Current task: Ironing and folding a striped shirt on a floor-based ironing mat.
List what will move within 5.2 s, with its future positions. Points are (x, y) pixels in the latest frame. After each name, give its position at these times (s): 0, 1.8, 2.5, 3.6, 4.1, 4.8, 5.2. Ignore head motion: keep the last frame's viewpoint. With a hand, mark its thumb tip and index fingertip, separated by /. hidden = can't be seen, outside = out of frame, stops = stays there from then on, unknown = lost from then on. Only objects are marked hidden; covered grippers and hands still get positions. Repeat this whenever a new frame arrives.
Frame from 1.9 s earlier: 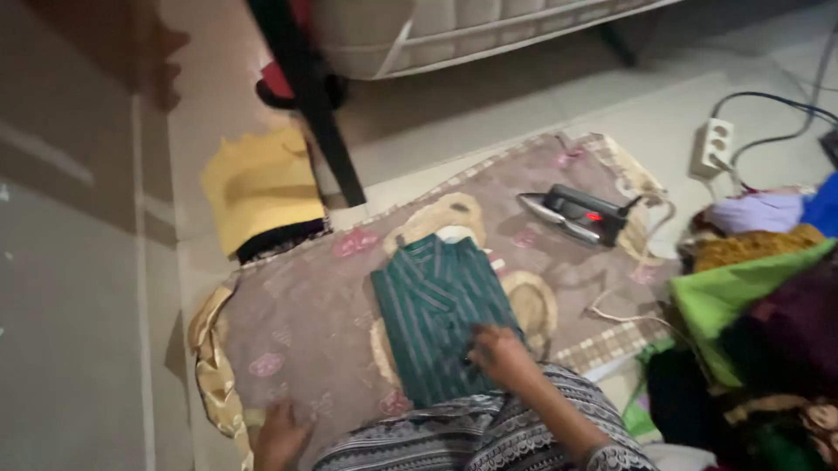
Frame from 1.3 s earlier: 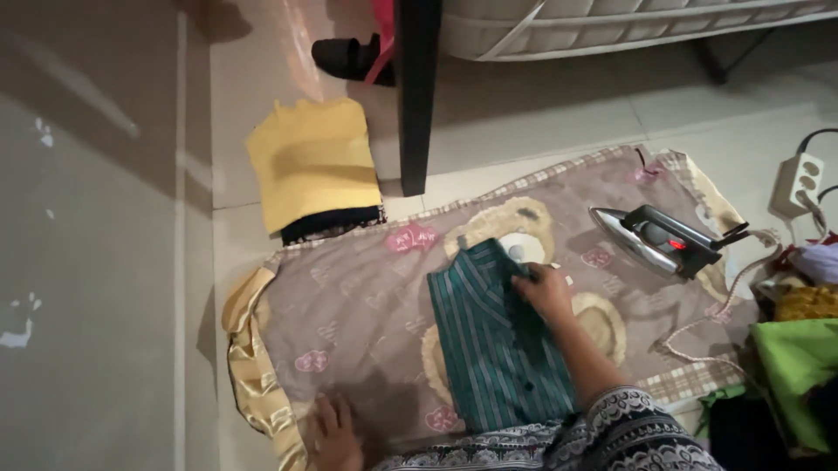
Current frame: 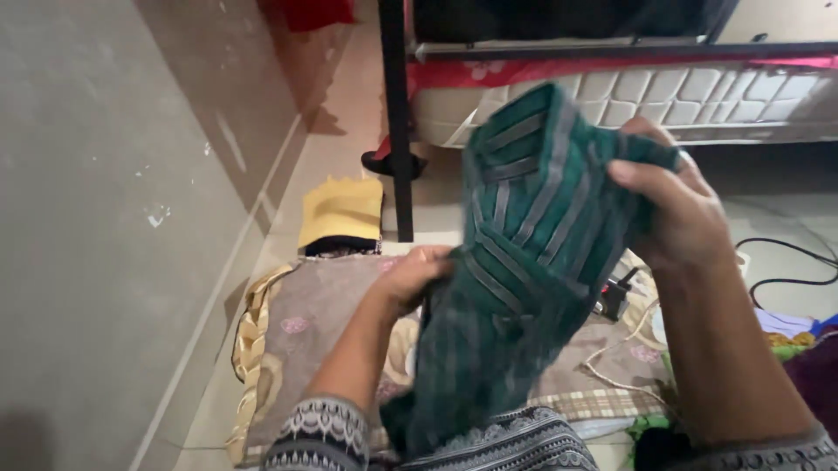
green striped shirt: (517, 268) (404, 266) (390, 345) (342, 396) (348, 364) (347, 364) (344, 373)
black corded clothes iron: (611, 297) (611, 297) (611, 297) (611, 297) (611, 297) (515, 337) (470, 325)
left hand: (447, 253)/(461, 247) (193, 113)/(150, 53) (301, 374)/(278, 375) (326, 375)/(316, 360) (431, 387)/(448, 354) (430, 370)/(433, 366) (431, 375)/(436, 376)
right hand: (630, 168)/(622, 153) (563, 72)/(567, 35) (490, 348)/(499, 356) (552, 318)/(562, 311) (585, 286)/(594, 268) (505, 320)/(516, 309) (456, 300)/(470, 293)

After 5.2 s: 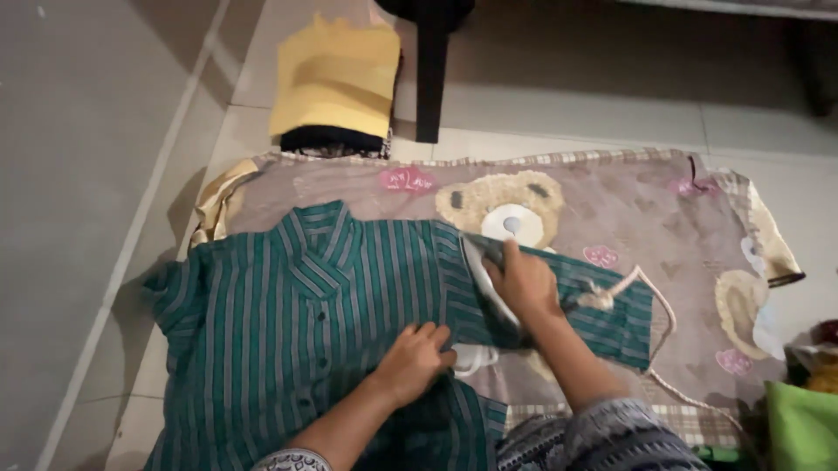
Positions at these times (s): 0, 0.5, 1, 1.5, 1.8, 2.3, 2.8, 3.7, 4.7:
green striped shirt: (325, 360) (319, 361) (318, 357) (316, 355) (314, 358) (311, 353) (312, 356) (321, 351) (324, 338)
black corded clothes iron: (500, 288) (470, 274) (465, 278) (527, 286) (594, 312) (596, 298) (503, 276) (433, 268) (373, 249)
left hand: (442, 366)/(449, 365) (441, 370)/(451, 363) (438, 371)/(448, 367) (434, 369)/(441, 366) (435, 383)/(442, 367) (431, 383)/(440, 366) (442, 355)/(440, 325) (224, 287)/(205, 285) (318, 233)/(314, 238)
right hand: (488, 261)/(510, 250) (455, 241)/(480, 235) (449, 248)/(473, 245) (531, 276)/(547, 272) (592, 292)/(619, 298) (600, 274)/(623, 278) (485, 267)/(509, 254) (406, 241)/(434, 231) (356, 216)/(381, 219)

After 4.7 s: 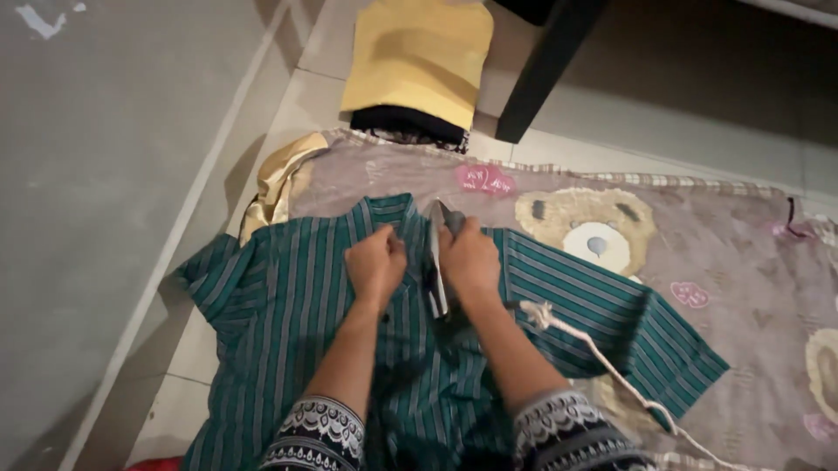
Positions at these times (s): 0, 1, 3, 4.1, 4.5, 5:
green striped shirt: (393, 353) (388, 354) outside (281, 233) (385, 292) (164, 139)
black corded clothes iron: (445, 262) (488, 304) outside stops
right hand: (445, 229)/(467, 235) (473, 314)/(476, 288) unknown

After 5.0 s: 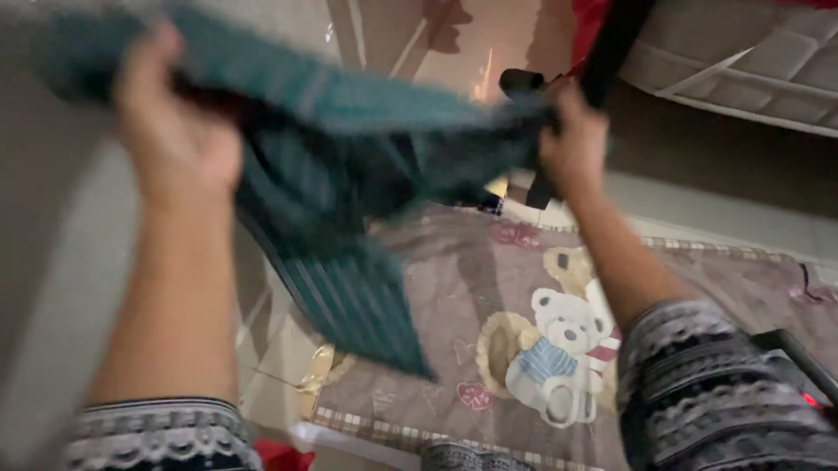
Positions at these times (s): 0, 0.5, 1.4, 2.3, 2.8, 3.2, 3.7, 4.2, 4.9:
green striped shirt: (321, 170) (422, 258) (422, 262) (421, 262) (419, 261) (413, 257) stops
black corded clothes iron: (796, 373) (796, 373) (749, 369) (524, 339) (520, 337) (489, 355) (427, 362) (478, 359) (523, 346)
left hand: (168, 60)/(178, 46) (369, 351)/(365, 333) (382, 400)/(385, 384) (395, 393)/(403, 407) (396, 394)/(396, 397) (374, 377)/(376, 369) (356, 364)/(352, 376) (349, 374)/(349, 377) (402, 392)/(400, 408)
right hand: (543, 129)/(556, 102) (677, 328)/(669, 325) (732, 350)/(767, 330) (507, 342)/(529, 330) (505, 340)/(526, 327) (476, 363)/(497, 349) (413, 369)/(433, 352) (469, 371)/(481, 353) (508, 348)/(532, 340)

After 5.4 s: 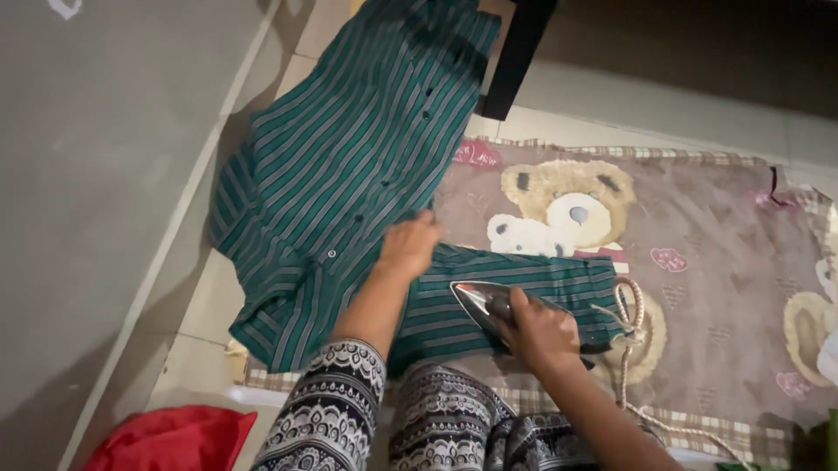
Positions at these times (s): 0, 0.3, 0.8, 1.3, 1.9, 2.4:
green striped shirt: (360, 190) (360, 195) (359, 202) (361, 199) (353, 202) (349, 204)
black corded clothes iron: (501, 311) (494, 299) (535, 293) (516, 306) (486, 323) (442, 313)
left hand: (421, 240)/(434, 234) (406, 229)/(415, 227) (405, 237)/(411, 234) (331, 376)/(328, 379) (329, 349)/(326, 349) (332, 350)/(330, 349)
right hand: (493, 319)/(516, 303) (485, 304)/(509, 292) (528, 303)/(550, 283) (508, 318)/(530, 293) (477, 334)/(493, 304) (430, 328)/(447, 304)

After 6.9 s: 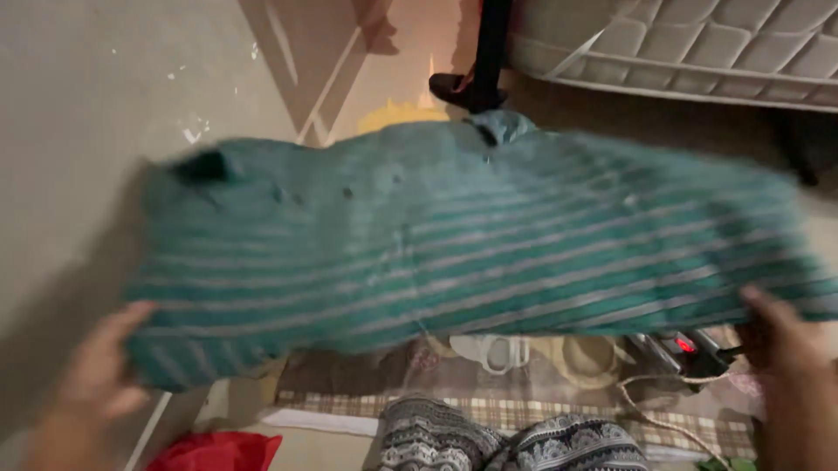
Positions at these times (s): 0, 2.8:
green striped shirt: (445, 242) (432, 292)
black corded clothes iron: (681, 353) (635, 336)
right hand: (738, 294)/(743, 299) (650, 324)/(648, 294)

